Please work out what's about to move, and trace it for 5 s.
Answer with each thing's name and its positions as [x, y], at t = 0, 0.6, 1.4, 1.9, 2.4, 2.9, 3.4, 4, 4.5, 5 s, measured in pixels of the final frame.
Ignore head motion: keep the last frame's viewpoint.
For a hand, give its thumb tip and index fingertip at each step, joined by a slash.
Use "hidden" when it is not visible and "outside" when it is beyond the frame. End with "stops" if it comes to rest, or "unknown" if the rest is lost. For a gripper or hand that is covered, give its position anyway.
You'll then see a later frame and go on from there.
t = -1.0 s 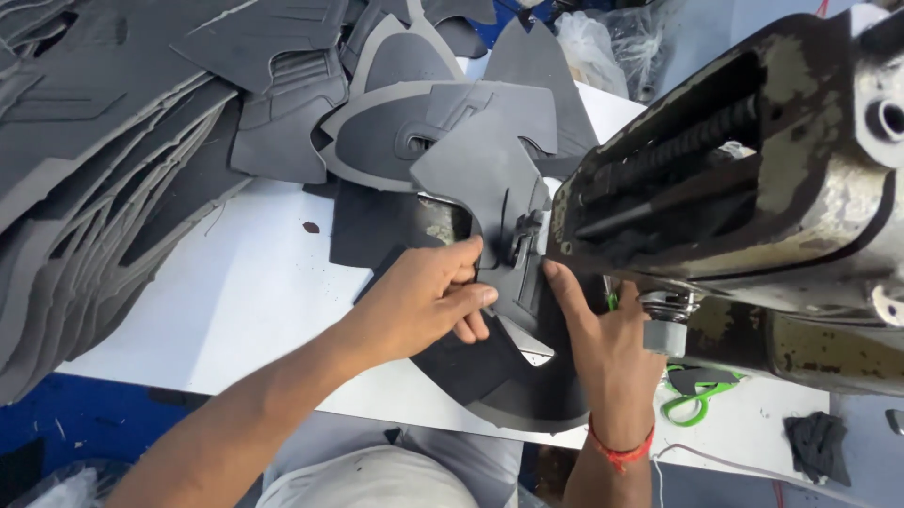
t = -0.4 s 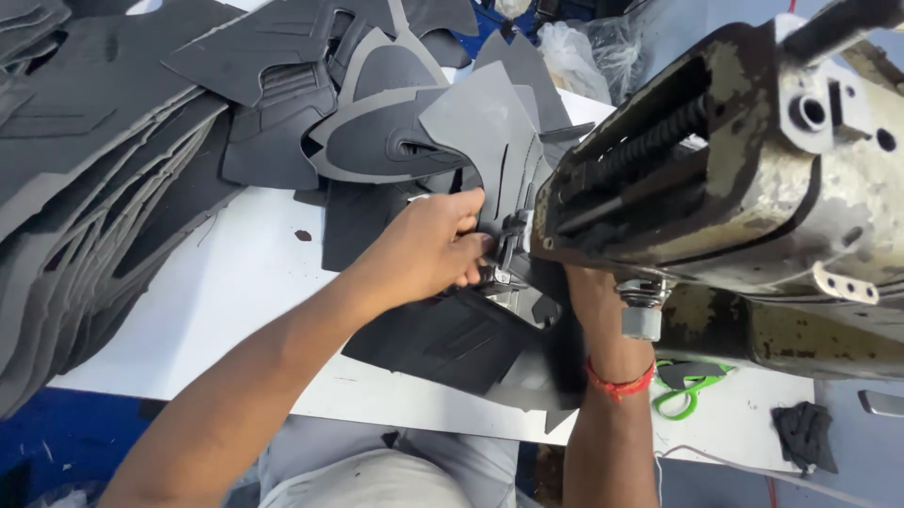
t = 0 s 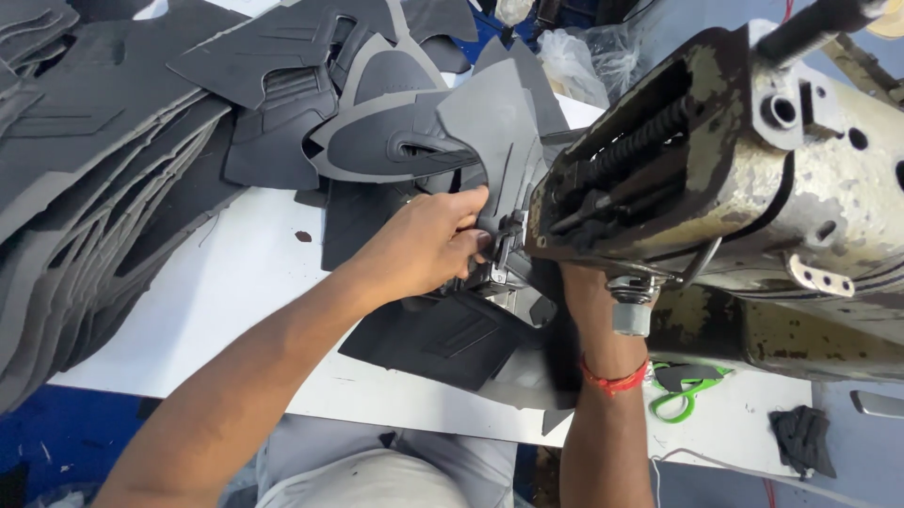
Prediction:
dark grey shoe upper: [501, 268] [503, 259] [476, 234] [476, 234] [476, 234] [476, 234] [476, 234] [459, 228] [443, 234] [447, 268]
dark grey shoe upper: [398, 141] [395, 146] [385, 198] [332, 183] [399, 185] [416, 162] [382, 102] stops
green-handled thread snips: hidden hidden [514, 337] [401, 301] [528, 330] [524, 310] [519, 307] [525, 308] [538, 371] [560, 352]
left hand: [485, 232]/[465, 229] [496, 172]/[457, 132] [421, 254]/[376, 232] [339, 200]/[273, 239] [441, 228]/[393, 216] [382, 165]/[363, 129] [441, 211]/[412, 223] [442, 271]/[454, 235] [440, 293]/[438, 291] [475, 247]/[470, 200]
right hand: [558, 237]/[574, 205] [592, 249]/[623, 215] [519, 351]/[525, 342] [358, 294]/[410, 285] [489, 328]/[481, 334] [490, 300]/[482, 307] [487, 298]/[474, 305] [502, 293]/[488, 300] [509, 347]/[529, 321] [521, 338]/[533, 319]

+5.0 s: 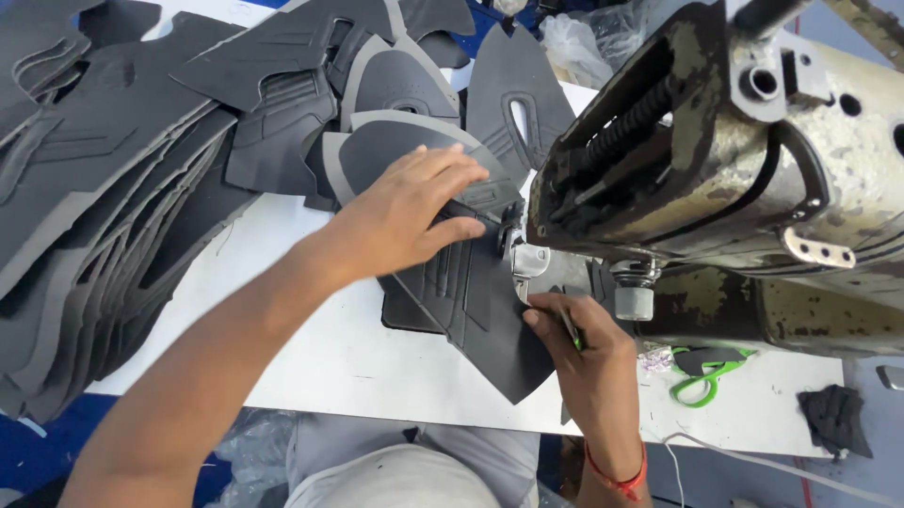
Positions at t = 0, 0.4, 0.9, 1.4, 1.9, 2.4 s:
dark grey shoe upper: [455, 247] [442, 267] [454, 262] [457, 254] [469, 228] [467, 223]
green-handled thread snips: [571, 329] [576, 275] [586, 260] [562, 274] [558, 313] [600, 342]
left hand: [481, 224]/[474, 179] [485, 288]/[470, 253] [485, 277]/[476, 237] [486, 239]/[507, 211] [451, 272]/[444, 193] [469, 277]/[484, 224]
right hand: [532, 316]/[543, 298] [536, 272]/[555, 242] [530, 272]/[541, 235] [516, 279]/[541, 247] [516, 297]/[556, 307] [548, 314]/[565, 297]

